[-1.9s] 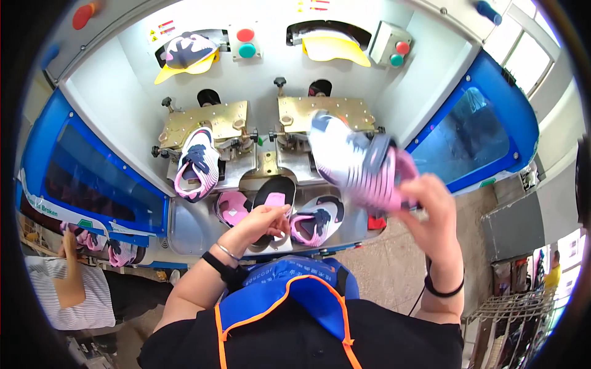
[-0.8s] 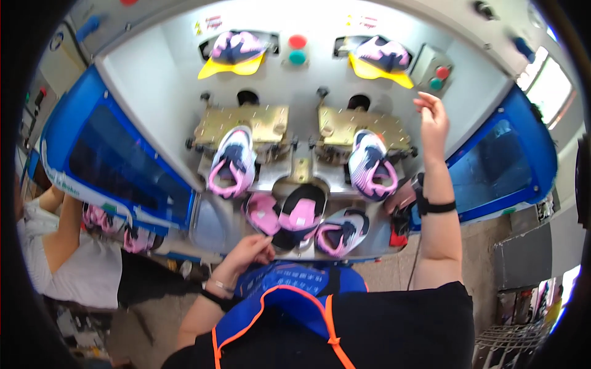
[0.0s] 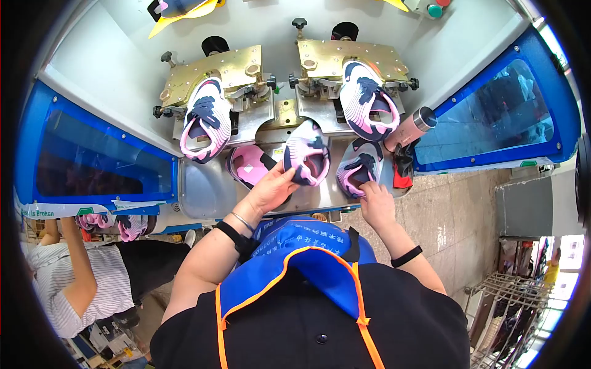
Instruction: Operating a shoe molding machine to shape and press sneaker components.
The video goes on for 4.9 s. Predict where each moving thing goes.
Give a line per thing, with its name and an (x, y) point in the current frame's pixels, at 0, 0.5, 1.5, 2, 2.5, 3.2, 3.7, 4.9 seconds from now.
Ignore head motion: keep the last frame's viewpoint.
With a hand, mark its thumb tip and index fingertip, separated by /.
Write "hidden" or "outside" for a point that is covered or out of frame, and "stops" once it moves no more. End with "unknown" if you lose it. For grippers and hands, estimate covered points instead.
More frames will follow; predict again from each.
pink and navy sneaker upper: (251, 166) (258, 176) (291, 163) (287, 164) (293, 171) (299, 163) (312, 162) (312, 167)
pink and navy sneaker upper: (307, 154) (303, 161) (308, 164) (311, 165) (312, 179) hidden hidden hidden
pink and navy sneaker upper: (359, 169) (361, 166) (366, 169) (306, 185) hidden hidden hidden hidden
left hand: (292, 167)/(301, 159) (238, 177)/(237, 174) (268, 163)/(270, 169) (264, 167)/(275, 168) (263, 167)/(274, 170) (306, 195)/(315, 172) (315, 188)/(310, 158) (228, 153)/(218, 154)
right hand: (364, 201)/(363, 189) (316, 195)/(313, 177) (372, 185)/(390, 173) (304, 192)/(314, 171) (315, 192)/(326, 173) (321, 195)/(321, 178) (313, 187)/(311, 172) (359, 143)/(369, 131)

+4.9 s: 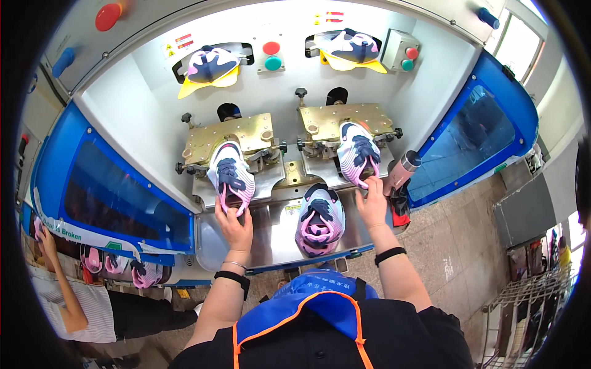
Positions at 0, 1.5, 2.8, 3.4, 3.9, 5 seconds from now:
pink and navy sneaker upper: (231, 177) (251, 232) (367, 220) (368, 208) (377, 212) (377, 212)
pink and navy sneaker upper: (358, 155) (359, 154) (359, 154) (359, 154) (359, 148) (338, 154)
pink and navy sneaker upper: (320, 219) (320, 219) (320, 219) (320, 219) (321, 224) (297, 209)
pink and navy sneaker upper: (211, 64) (211, 64) (211, 64) (211, 64) (211, 64) (219, 173)
left hand: (246, 209)/(237, 210) (252, 265)/(240, 251) (361, 251)/(355, 231) (365, 252)/(359, 238) (313, 249)/(311, 237) (212, 194)/(227, 189)
right hand: (358, 192)/(366, 181) (357, 193)/(365, 184) (390, 224)/(392, 217) (385, 218)/(381, 201) (351, 169)/(347, 160) (218, 207)/(211, 177)

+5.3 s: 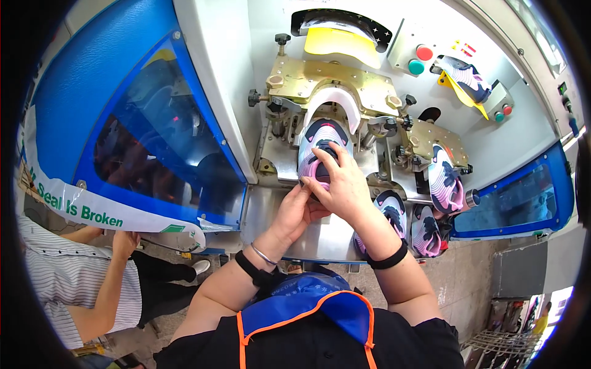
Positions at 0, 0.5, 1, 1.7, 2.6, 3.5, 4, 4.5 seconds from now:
pink and navy sneaker upper: (445, 179) (445, 179) (445, 179) (445, 179) (445, 179) (436, 236) (425, 238) (425, 238)
pink and navy sneaker upper: (388, 216) (388, 216) (388, 216) (388, 216) (394, 226) (383, 225) (380, 225) (413, 220)
left hand: (306, 179)/(320, 179) (305, 179)/(321, 179) (304, 180)/(317, 179) (299, 189)/(310, 187) (367, 231)/(360, 228) (372, 228)/(356, 215) (369, 230)/(352, 217) (329, 242)/(324, 238)
right hand: (308, 181)/(318, 148) (309, 177)/(317, 152) (308, 177)/(318, 153) (306, 199)/(317, 163) (389, 250)/(399, 240) (438, 255)/(448, 234) (443, 243)/(459, 226) (429, 256)/(437, 234)

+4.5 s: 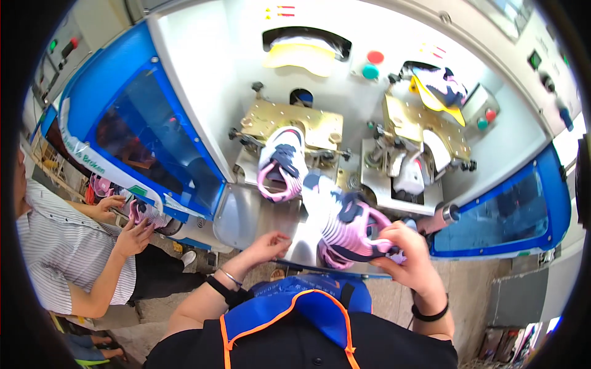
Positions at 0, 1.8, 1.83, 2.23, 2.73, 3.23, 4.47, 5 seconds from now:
pink and navy sneaker upper: (440, 85) (415, 198) (414, 200) (412, 185) (409, 183) stops
pink and navy sneaker upper: (349, 221) (313, 48) stops
left hand: (290, 242)/(289, 239) (384, 243)/(385, 239) (391, 236)/(390, 234) (407, 201)/(407, 207) (404, 198)/(407, 205) (405, 198)/(408, 207) (395, 205)/(397, 213) (403, 204)/(394, 214)
right hand: (371, 264)/(380, 240) (407, 239)/(418, 236) (407, 237)/(418, 233) (415, 211)/(432, 190) (411, 196)/(423, 177) (415, 194)/(423, 178) (404, 197)/(412, 181) (410, 200)/(421, 181)

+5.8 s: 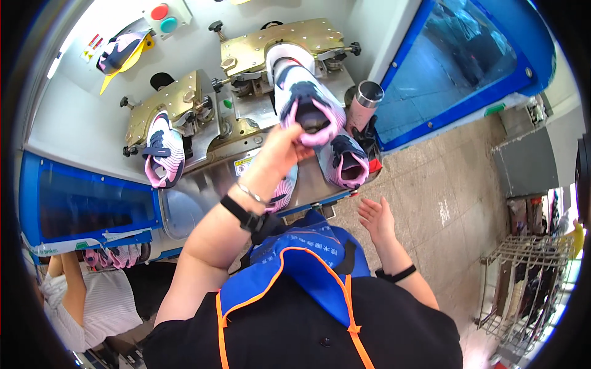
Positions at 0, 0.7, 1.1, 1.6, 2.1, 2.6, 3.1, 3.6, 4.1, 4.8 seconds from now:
pink and navy sneaker upper: (307, 101) (327, 160) (321, 146) (292, 92) stops
left hand: (303, 130)/(304, 119) (316, 139)/(311, 143) (291, 130)/(301, 122) (278, 105)/(285, 100) (292, 101)/(294, 105) (291, 102)/(289, 107) (294, 104)/(292, 108) (292, 104)/(293, 108) (294, 106)/(295, 111) (303, 114)/(298, 126)
right hand: (381, 197)/(362, 200) (334, 126)/(337, 124) (334, 105)/(336, 110) (295, 81)/(313, 55) (265, 85)/(287, 64) (274, 93)/(286, 76) (287, 92)/(284, 82) stops

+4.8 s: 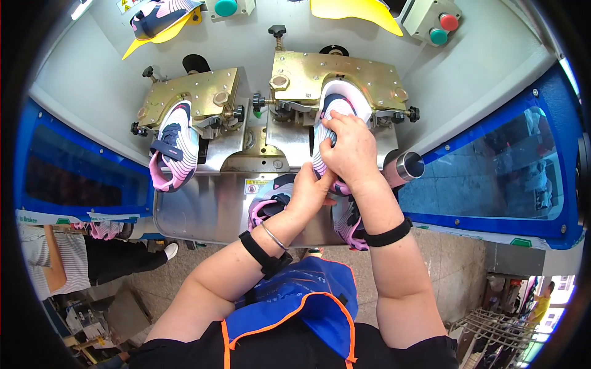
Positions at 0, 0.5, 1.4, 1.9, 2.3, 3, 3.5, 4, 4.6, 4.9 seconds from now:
pink and navy sneaker upper: (336, 135) (337, 134) (334, 136) (337, 136) (369, 127) (330, 273) (312, 225) (333, 224) (339, 193) (333, 145)
left hand: (337, 163)/(324, 170) (334, 164)/(327, 171) (327, 162)/(321, 170) (326, 146)/(322, 156) (289, 105)/(349, 106) (310, 241)/(318, 226) (290, 254)/(296, 214) (313, 270)/(313, 214) (327, 238)/(316, 186) (337, 168)/(327, 161)
right hand: (331, 137)/(328, 122) (331, 139)/(327, 121) (330, 138)/(329, 120) (379, 242)/(360, 240) (371, 272)/(359, 273) (343, 263)/(340, 235) (377, 174)/(361, 170) (376, 171)/(361, 172) (384, 161)/(393, 125) (337, 162)/(349, 131)

